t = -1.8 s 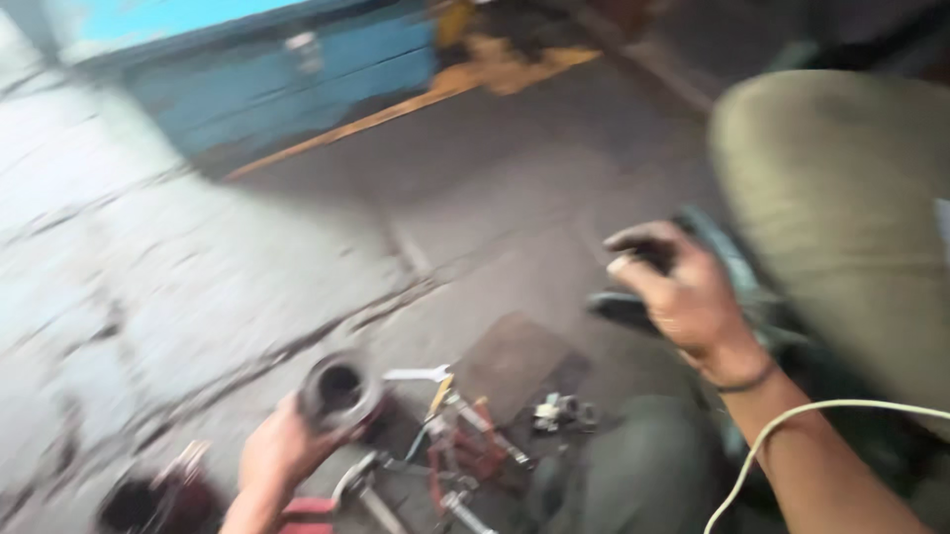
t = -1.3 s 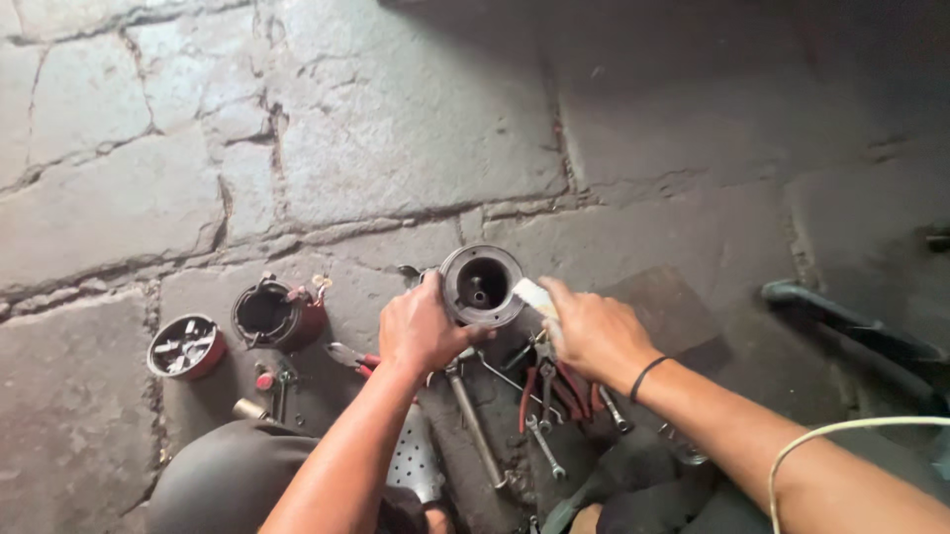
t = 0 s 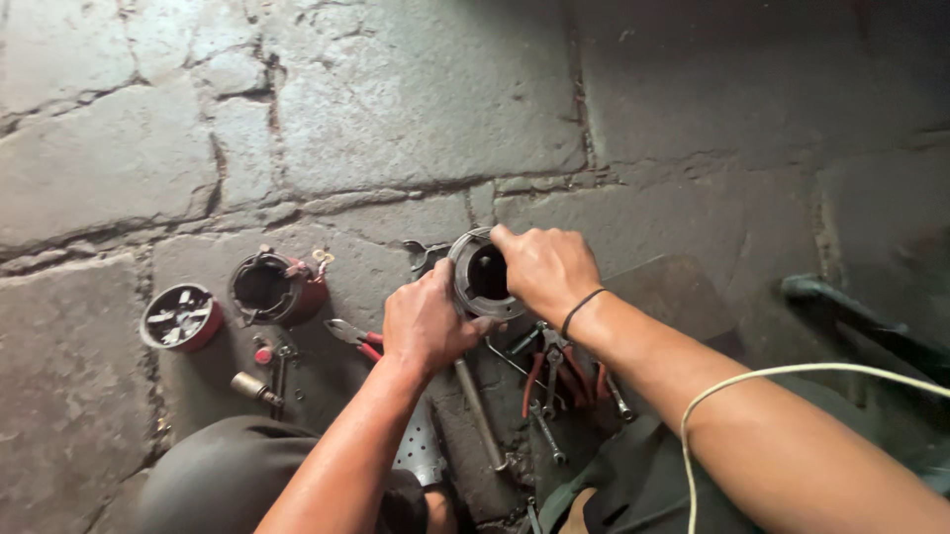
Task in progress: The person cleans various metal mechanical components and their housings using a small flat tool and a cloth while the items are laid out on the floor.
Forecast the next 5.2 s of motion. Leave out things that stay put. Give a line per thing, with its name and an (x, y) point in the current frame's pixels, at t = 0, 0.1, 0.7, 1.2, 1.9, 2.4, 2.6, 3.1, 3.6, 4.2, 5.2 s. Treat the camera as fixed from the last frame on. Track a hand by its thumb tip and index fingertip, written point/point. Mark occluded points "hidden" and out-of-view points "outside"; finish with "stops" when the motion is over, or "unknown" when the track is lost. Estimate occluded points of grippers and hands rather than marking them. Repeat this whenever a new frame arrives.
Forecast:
metal motor housing with two round openings: (484, 279) (479, 277) (488, 272) (482, 272) (476, 270) (464, 260) (468, 264) (465, 251) (458, 258) (455, 259) (453, 270)
flat metal scraper blade: hidden hidden (528, 252) (501, 304) (493, 300) (466, 297) (459, 312) (457, 303) (462, 272) (448, 267) (442, 258)
left hand: (499, 320)/(450, 279) (495, 322)/(448, 282) (501, 319)/(445, 277) (497, 318)/(445, 278) (412, 257)/(432, 264) (378, 249)/(424, 256) (379, 248)/(424, 263) (387, 246)/(426, 263) (381, 251)/(424, 261) (415, 271)/(428, 274) (418, 277)/(435, 271)
right hand: (512, 256)/(506, 246) (501, 265)/(499, 254) (542, 258)/(546, 250) (511, 300)/(509, 281) (519, 302)/(511, 272) (456, 305)/(462, 273) (453, 323)/(461, 297) (450, 312)/(452, 286) (467, 289)/(479, 265) (445, 252)/(456, 252) (436, 250)/(449, 241)

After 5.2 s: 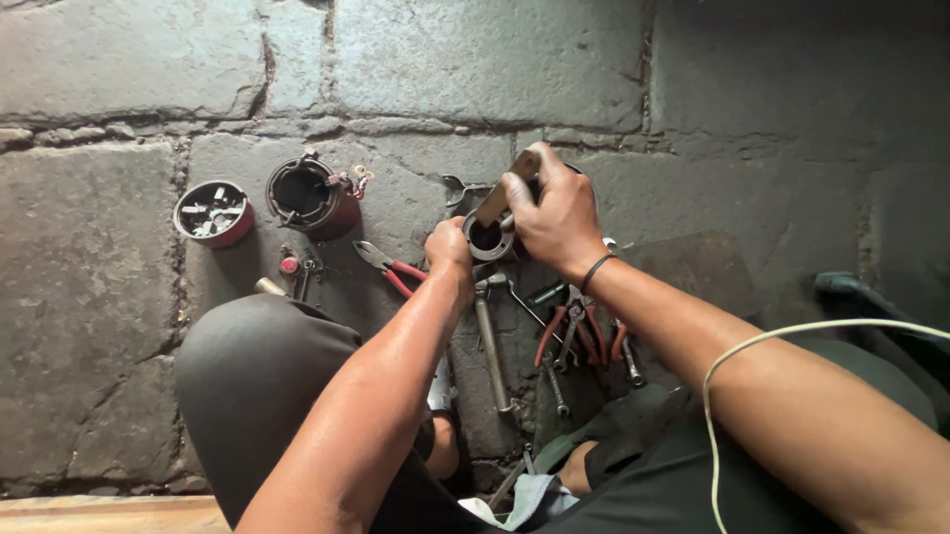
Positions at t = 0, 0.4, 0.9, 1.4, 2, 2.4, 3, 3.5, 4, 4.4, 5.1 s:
metal motor housing with two round openings: (497, 220) (516, 210) (518, 209) (503, 216) (502, 222) (503, 212) (521, 203) (519, 199) (529, 202) stops
flat metal scraper blade: (506, 190) (491, 201) (493, 198) (500, 182) (499, 206) (514, 204) (498, 240) (511, 237) (503, 252) (491, 241) (484, 231)
right hand: (503, 180)/(515, 175) (493, 181)/(504, 171) (493, 175)/(502, 165) (494, 174)/(507, 167) (502, 200)/(502, 186) (511, 202)/(515, 186) (520, 243)/(523, 220) (533, 240)/(526, 224) (514, 264)/(519, 254) (497, 256)/(506, 249) (488, 240)/(499, 245)

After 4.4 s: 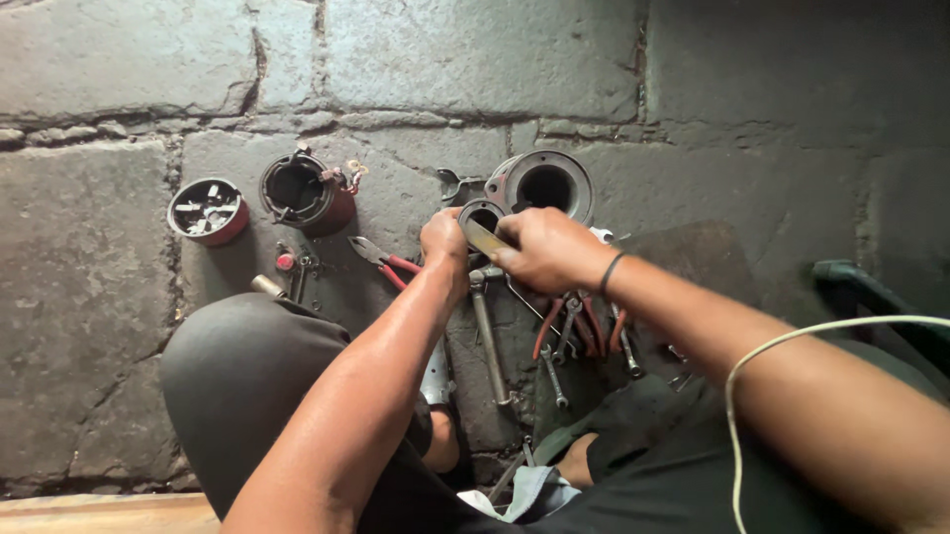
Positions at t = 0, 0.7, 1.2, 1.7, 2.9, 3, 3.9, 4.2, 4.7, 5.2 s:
flat metal scraper blade: (487, 242) (479, 231) (482, 235) (516, 189) (493, 239) (492, 228) (483, 218) (492, 215) (480, 213) (515, 177)
right hand: (493, 256)/(502, 249) (483, 241)/(494, 245) (481, 238)/(489, 241) (509, 191)/(508, 203) (489, 226)/(482, 232) (487, 228)/(481, 231) (480, 215)/(487, 222) (483, 222)/(482, 229) (482, 220)/(491, 212) (523, 186)/(521, 174)

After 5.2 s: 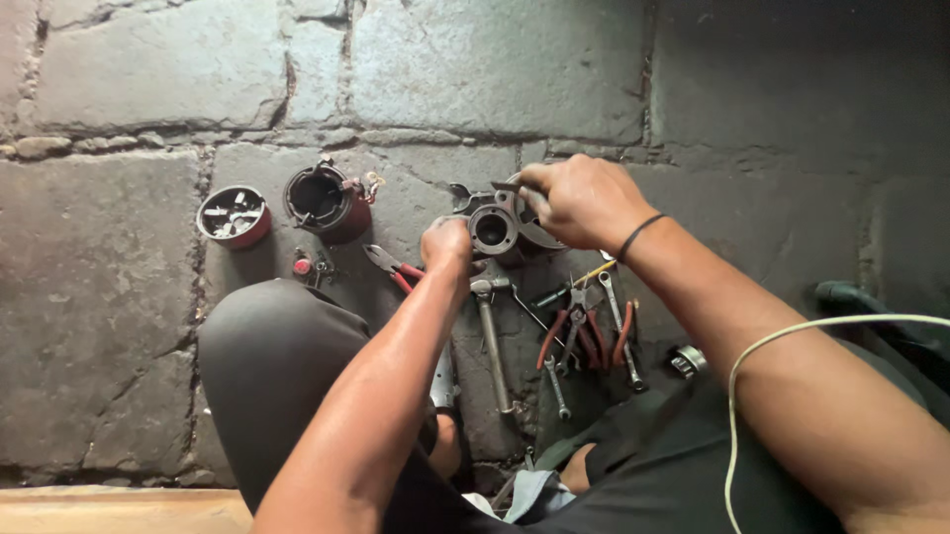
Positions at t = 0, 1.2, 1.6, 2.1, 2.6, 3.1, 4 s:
metal motor housing with two round openings: (517, 223) (504, 215) (504, 215) (509, 215) (520, 207) (515, 194) (510, 207)
flat metal scraper blade: (511, 187) (479, 219) (493, 206) (511, 190) (546, 196) (563, 181) (577, 193)
left hand: (459, 221)/(469, 221) (516, 243)/(477, 217) (514, 242)/(476, 213) (508, 243)/(482, 219) (513, 242)/(485, 217) (506, 236)/(471, 203) (502, 243)/(474, 220)
right hand: (519, 195)/(517, 184) (492, 225)/(491, 201) (514, 204)/(510, 199) (521, 187)/(528, 172) (553, 190)/(564, 179) (576, 184)/(579, 175) (597, 203)/(594, 182)

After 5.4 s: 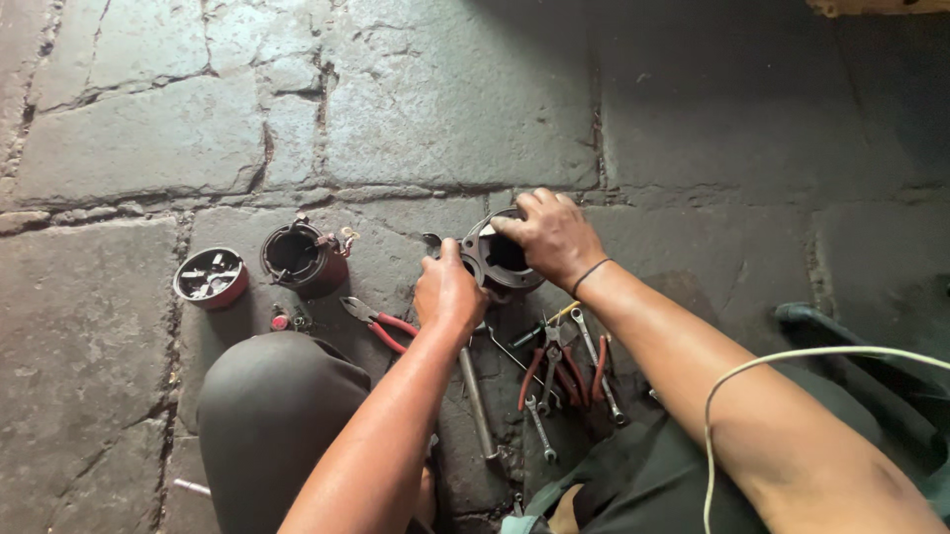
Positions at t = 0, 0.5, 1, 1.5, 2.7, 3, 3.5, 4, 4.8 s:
flat metal scraper blade: (494, 228) (553, 213) (580, 232) (581, 262) (571, 262) (569, 262) (574, 265) (558, 269) (543, 234)
left hand: (489, 291)/(455, 254) (490, 293)/(453, 256) (473, 290)/(447, 249) (465, 282)/(447, 239) (498, 305)/(431, 253) (495, 296)/(453, 263) (469, 265)/(456, 236) (497, 269)/(426, 259) (497, 274)/(437, 258)
right hand: (527, 232)/(496, 220) (555, 214)/(568, 226) (591, 233)/(595, 220) (593, 270)/(596, 252) (592, 278)/(569, 239) (588, 270)/(569, 250) (578, 272)/(574, 246) (557, 277)/(573, 268) (540, 236)/(548, 225)

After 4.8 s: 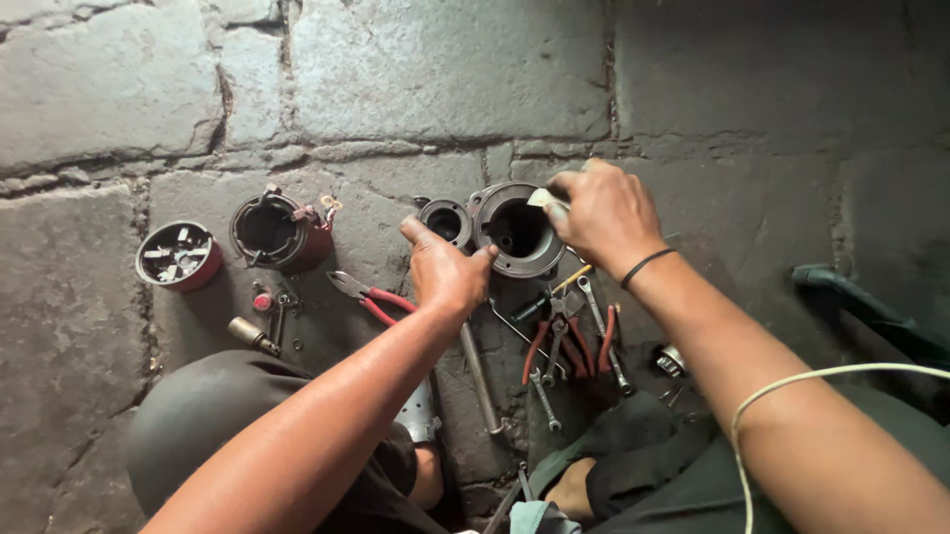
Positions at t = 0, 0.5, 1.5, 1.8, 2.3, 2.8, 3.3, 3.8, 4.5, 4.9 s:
flat metal scraper blade: (546, 200) (571, 186) (522, 195) (513, 195) (501, 217) (526, 239) (561, 227) (563, 229) (540, 240) (566, 213)
left hand: (492, 246)/(421, 229) (463, 191)/(408, 208) (466, 200)/(419, 205) (464, 201)/(419, 205) (464, 199)/(424, 205) stops
right hand: (542, 203)/(552, 188) (576, 189)/(585, 171) (534, 180)/(545, 167) (521, 174)/(532, 155) (497, 201)/(504, 172) (531, 228)/(518, 200) (564, 217)/(584, 203) (572, 218)/(593, 205) (555, 235)/(581, 219) (566, 220)/(591, 207)

